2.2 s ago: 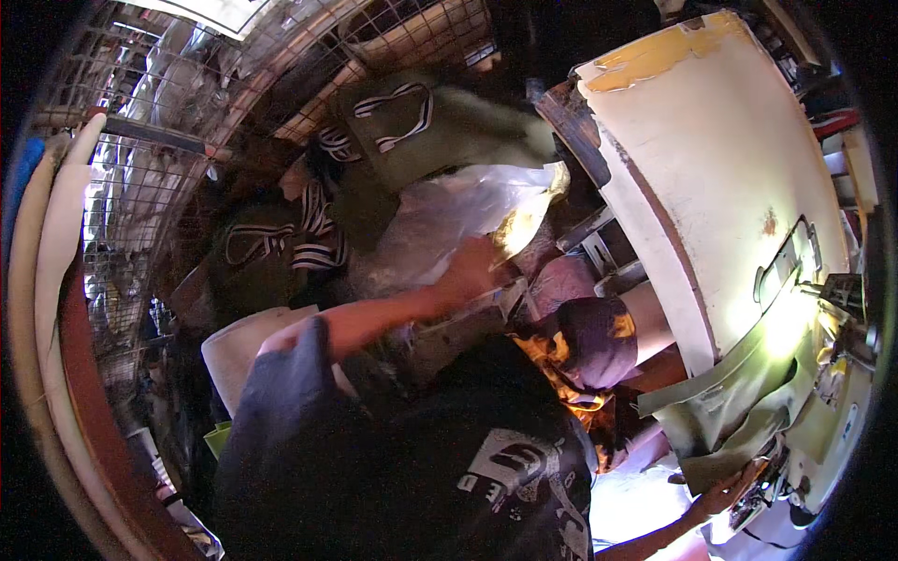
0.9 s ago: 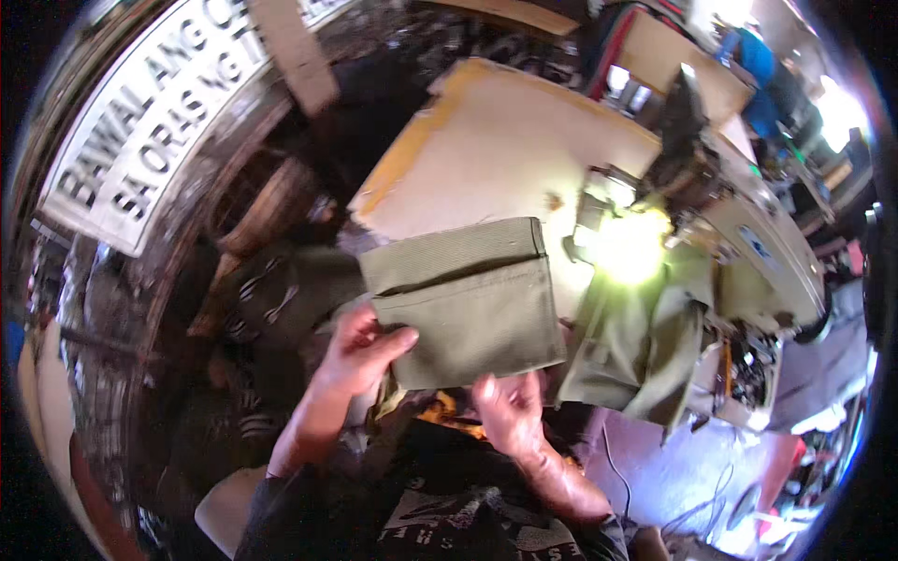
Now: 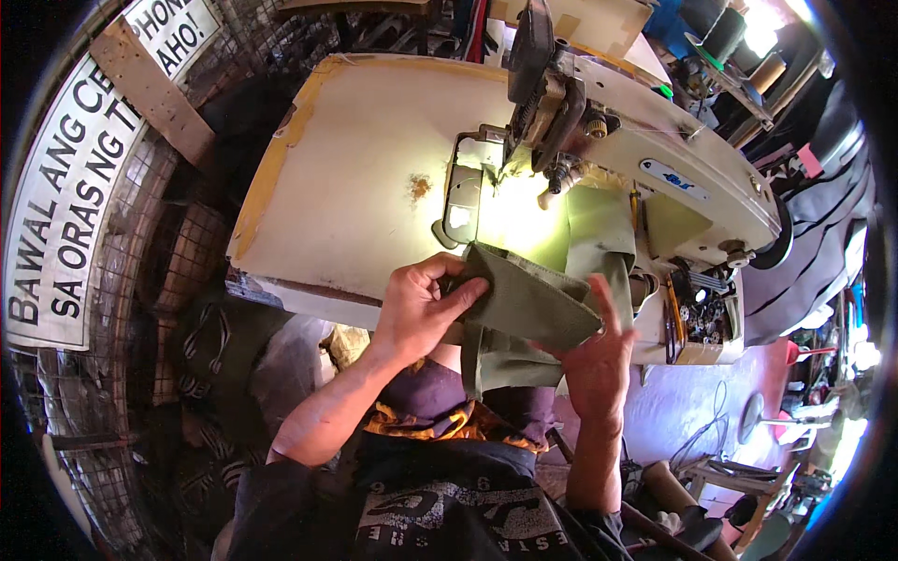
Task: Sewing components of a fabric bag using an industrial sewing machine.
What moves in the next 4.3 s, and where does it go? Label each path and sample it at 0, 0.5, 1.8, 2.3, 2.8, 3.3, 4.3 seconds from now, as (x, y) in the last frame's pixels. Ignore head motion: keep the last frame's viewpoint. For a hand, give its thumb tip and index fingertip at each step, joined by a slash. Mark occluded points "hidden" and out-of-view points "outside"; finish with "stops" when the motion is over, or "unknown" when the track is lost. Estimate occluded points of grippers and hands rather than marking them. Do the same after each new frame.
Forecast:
olive green fabric pocket piece: (528, 299) (548, 304) (534, 340) (515, 284) (514, 282) (510, 276) (530, 294)
left hand: (487, 293)/(483, 280) (507, 292)/(479, 299) (505, 353)/(515, 327) (486, 307)/(492, 230) (486, 310)/(483, 224) (476, 315)/(487, 253) (480, 311)/(485, 283)
right hand: (614, 326)/(590, 284) (582, 325)/(602, 308) (566, 348)/(563, 324) (551, 301)/(543, 269) (545, 299)/(537, 268) (538, 307)/(530, 270) (539, 246)/(538, 228)

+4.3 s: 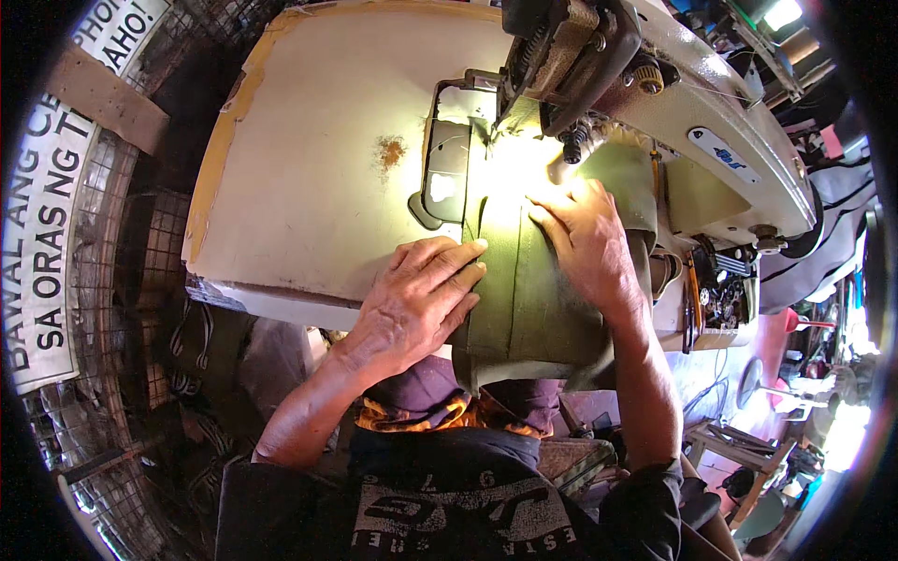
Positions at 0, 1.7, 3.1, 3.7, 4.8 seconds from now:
left hand: (473, 303)/(478, 269) (436, 308)/(449, 285) (474, 254)/(461, 249) (453, 237)/(448, 226) (470, 350)/(444, 318)
right hand: (544, 219)/(542, 197) (513, 259)/(506, 239) (517, 248)/(518, 238) (492, 262)/(495, 217) (485, 288)/(489, 227)

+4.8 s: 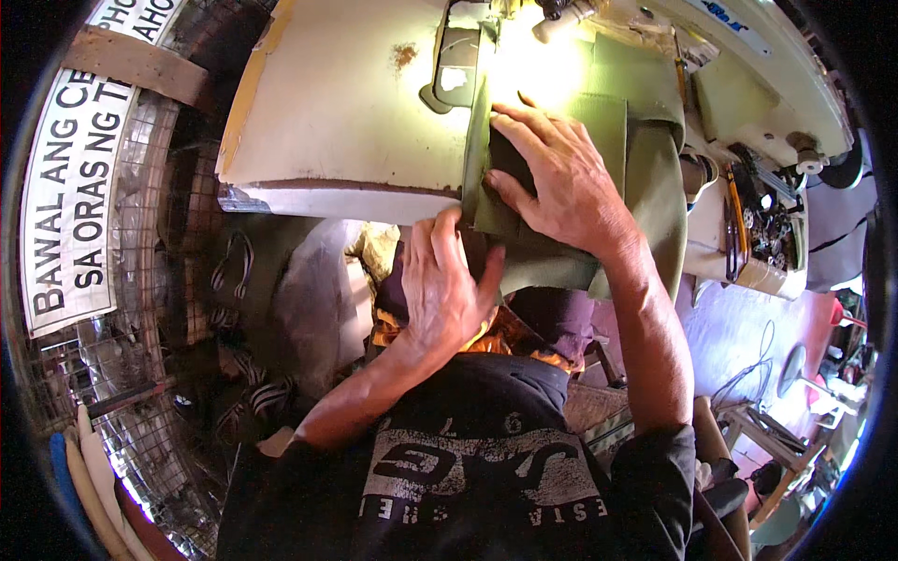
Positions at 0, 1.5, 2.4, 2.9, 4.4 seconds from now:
olive green fabric pocket piece: (554, 168) (563, 163) (565, 163) (565, 161) (567, 147)
large olive green fabric bag panel: (631, 168) (628, 145) (632, 142) (631, 135) (640, 121)
left hand: (489, 247)/(455, 202) (483, 118)/(513, 115) (496, 138)/(504, 122) (480, 144)/(489, 105) (433, 137)/(452, 93)
right hand: (501, 176)/(500, 113) (481, 182)/(501, 166) (492, 185)/(501, 177) (486, 199)/(494, 166) (618, 421)/(634, 420)

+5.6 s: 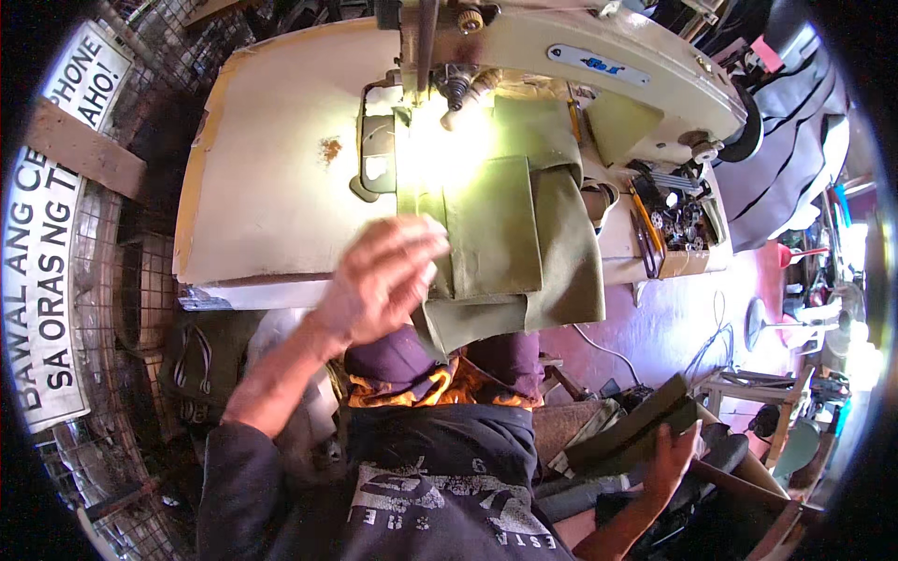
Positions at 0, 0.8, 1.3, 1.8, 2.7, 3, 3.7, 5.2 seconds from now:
olive green strip with black zipper: (634, 428) (516, 255) (530, 285) (526, 270) (531, 313) (523, 292) (500, 222) (450, 226)
left hand: (429, 271)/(449, 242) (481, 245)/(481, 228) (499, 265)/(507, 242) (485, 286)/(472, 241) (464, 304)/(478, 286) (456, 322)/(467, 297) (443, 283)/(443, 255) (417, 259)/(413, 208)
right hand: (661, 429)/(683, 402) (508, 277)/(514, 237) (523, 266)/(549, 230) (565, 246)/(580, 224) (661, 299)/(552, 228) (558, 322)/(526, 263) (505, 299)/(558, 209) (465, 251)/(461, 215)

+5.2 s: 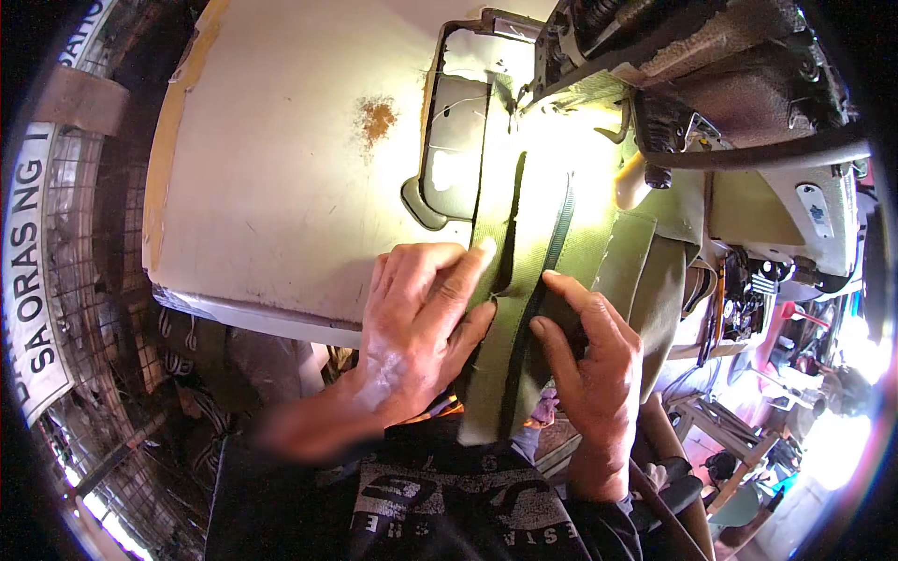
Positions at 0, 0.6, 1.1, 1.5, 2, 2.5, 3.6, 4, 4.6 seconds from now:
olive green strip with black zipper: (536, 288) (541, 289) (534, 294) (532, 290) (524, 287) (525, 285) (514, 283) (511, 285) (514, 293)
large olive green fabric bag panel: (659, 259) (659, 259) (659, 259) (659, 259) (659, 259) (659, 259) (644, 275) (648, 277) (653, 284)
left hand: (479, 313)/(495, 255) (471, 364)/(508, 339) (465, 357)/(499, 325) (470, 350)/(495, 306) (464, 334)/(493, 294) (488, 254)/(522, 210) (503, 149)/(487, 144) (502, 161)/(479, 159) (501, 182)/(502, 163)
right hand: (543, 319)/(553, 274) (557, 319)/(561, 269) (544, 314)/(552, 267) (542, 317)/(553, 270) (540, 251)/(536, 206) (545, 248)/(552, 207) (529, 240)/(527, 176) (519, 242)/(515, 168) (523, 253)/(526, 200)

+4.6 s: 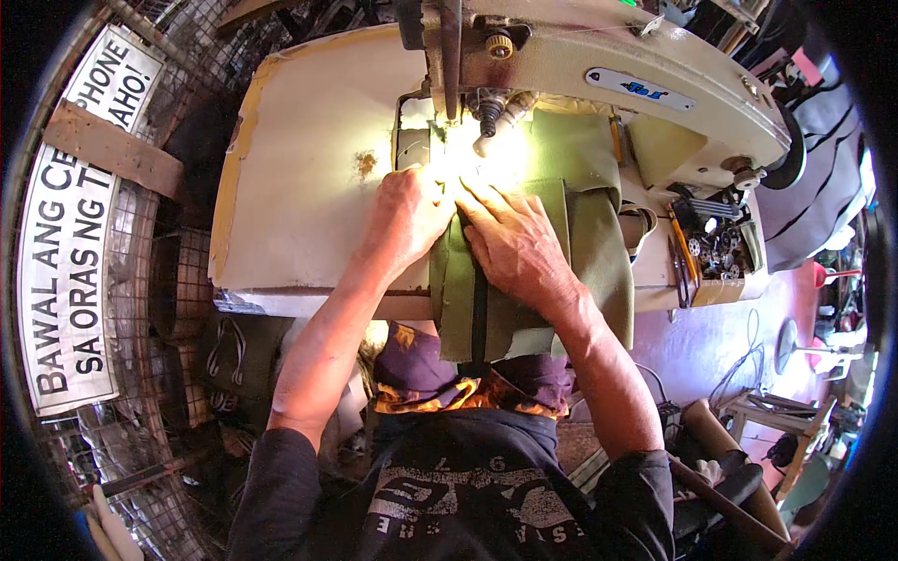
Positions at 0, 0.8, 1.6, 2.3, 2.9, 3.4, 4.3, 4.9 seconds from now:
olive green strip with black zipper: (477, 264) (487, 249) (484, 251) (483, 246) (480, 245) (493, 246) (496, 238) (484, 256)
large olive green fabric bag panel: (586, 231) (582, 221) (579, 223) (567, 223) (571, 226) (577, 217) (564, 202) (572, 229)
left hand: (449, 188)/(450, 177) (463, 194)/(451, 184) (458, 197)/(450, 190) (443, 205)/(444, 202) (449, 306)/(429, 295) (447, 293)/(433, 293) (433, 304)/(425, 306) (439, 310)/(433, 297)
right hand: (474, 231)/(463, 192) (476, 195)/(508, 170) (474, 192)/(504, 164) (474, 322)/(461, 280) (510, 306)/(486, 274) (527, 268)/(527, 253) (546, 272)/(532, 240) (511, 331)/(477, 297)

